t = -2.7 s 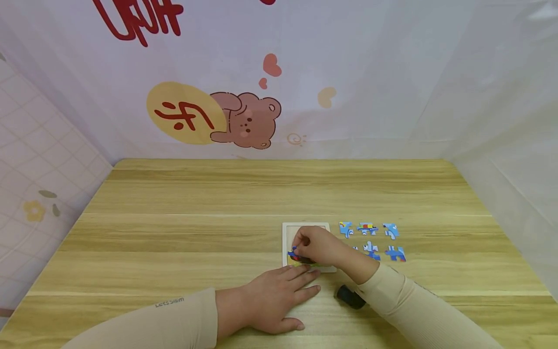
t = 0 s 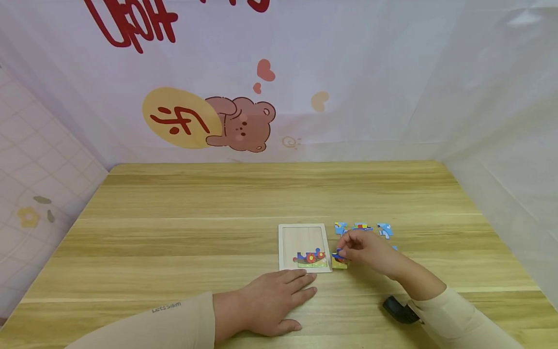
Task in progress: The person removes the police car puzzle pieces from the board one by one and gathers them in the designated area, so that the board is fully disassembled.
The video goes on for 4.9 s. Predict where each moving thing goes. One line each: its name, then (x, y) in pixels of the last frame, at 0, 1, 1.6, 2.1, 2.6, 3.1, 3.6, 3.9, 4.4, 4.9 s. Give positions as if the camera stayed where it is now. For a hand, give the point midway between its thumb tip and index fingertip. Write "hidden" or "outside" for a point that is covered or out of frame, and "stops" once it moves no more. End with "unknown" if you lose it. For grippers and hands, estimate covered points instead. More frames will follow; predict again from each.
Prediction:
blue and yellow corner puzzle piece: (339, 261) (351, 276) stops
right hand: (340, 254) (352, 272) (351, 272) (351, 271) (352, 271) (351, 272) (351, 266) (346, 258) (328, 247) (306, 248)

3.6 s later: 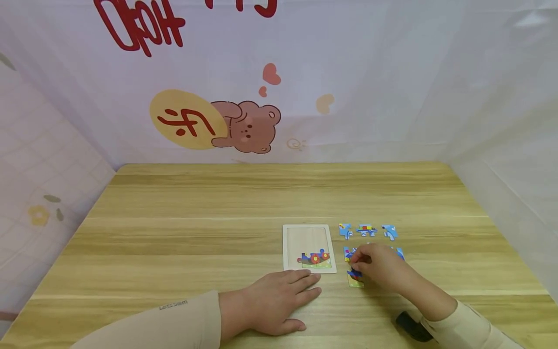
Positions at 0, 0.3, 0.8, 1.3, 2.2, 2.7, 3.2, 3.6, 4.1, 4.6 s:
right hand: (355, 269) (349, 261) (331, 250) (310, 250) (303, 255) (304, 259) (303, 259) (304, 258) (304, 258) (306, 251)

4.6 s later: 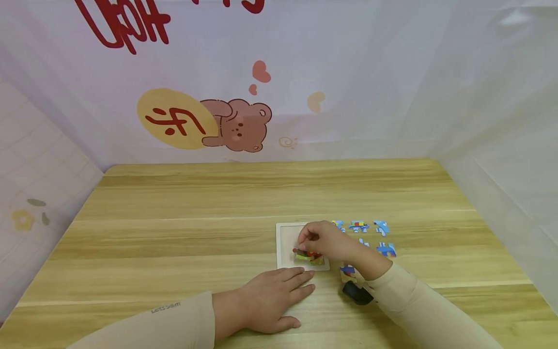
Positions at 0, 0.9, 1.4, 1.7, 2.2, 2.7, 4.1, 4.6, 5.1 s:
red and green edge puzzle piece: (303, 255) (333, 250) (350, 255) (359, 260) (369, 268) (373, 275) stops
right hand: (300, 250) (328, 243) (347, 251) (356, 255) (365, 265) (370, 272) stops

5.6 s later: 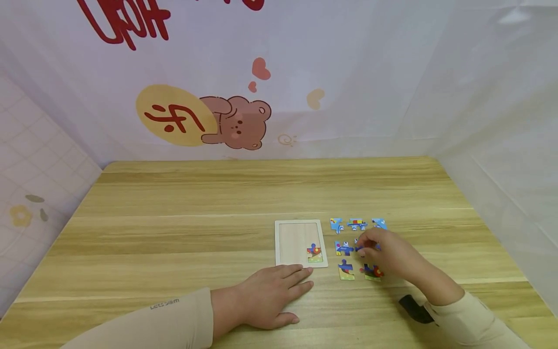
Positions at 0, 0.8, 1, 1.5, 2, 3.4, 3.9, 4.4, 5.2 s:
red, blue and green corner puzzle piece: (315, 253) (315, 253) (315, 253) (315, 253) (315, 254) (314, 255) (313, 255) (321, 248) (347, 240)
right hand: (361, 254) (333, 240) (327, 242) (319, 248) (317, 252) (315, 251) (314, 252) (323, 244) (351, 237)

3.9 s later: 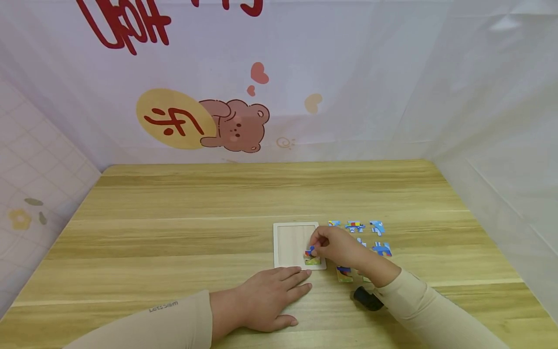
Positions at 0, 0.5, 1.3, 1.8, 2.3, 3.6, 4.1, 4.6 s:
red, blue and green corner puzzle piece: (311, 256) (319, 249) (345, 241) (366, 245) (383, 252) (397, 271) stops
right hand: (313, 253) (321, 245) (349, 238) (370, 240) (388, 248) (396, 268) stops

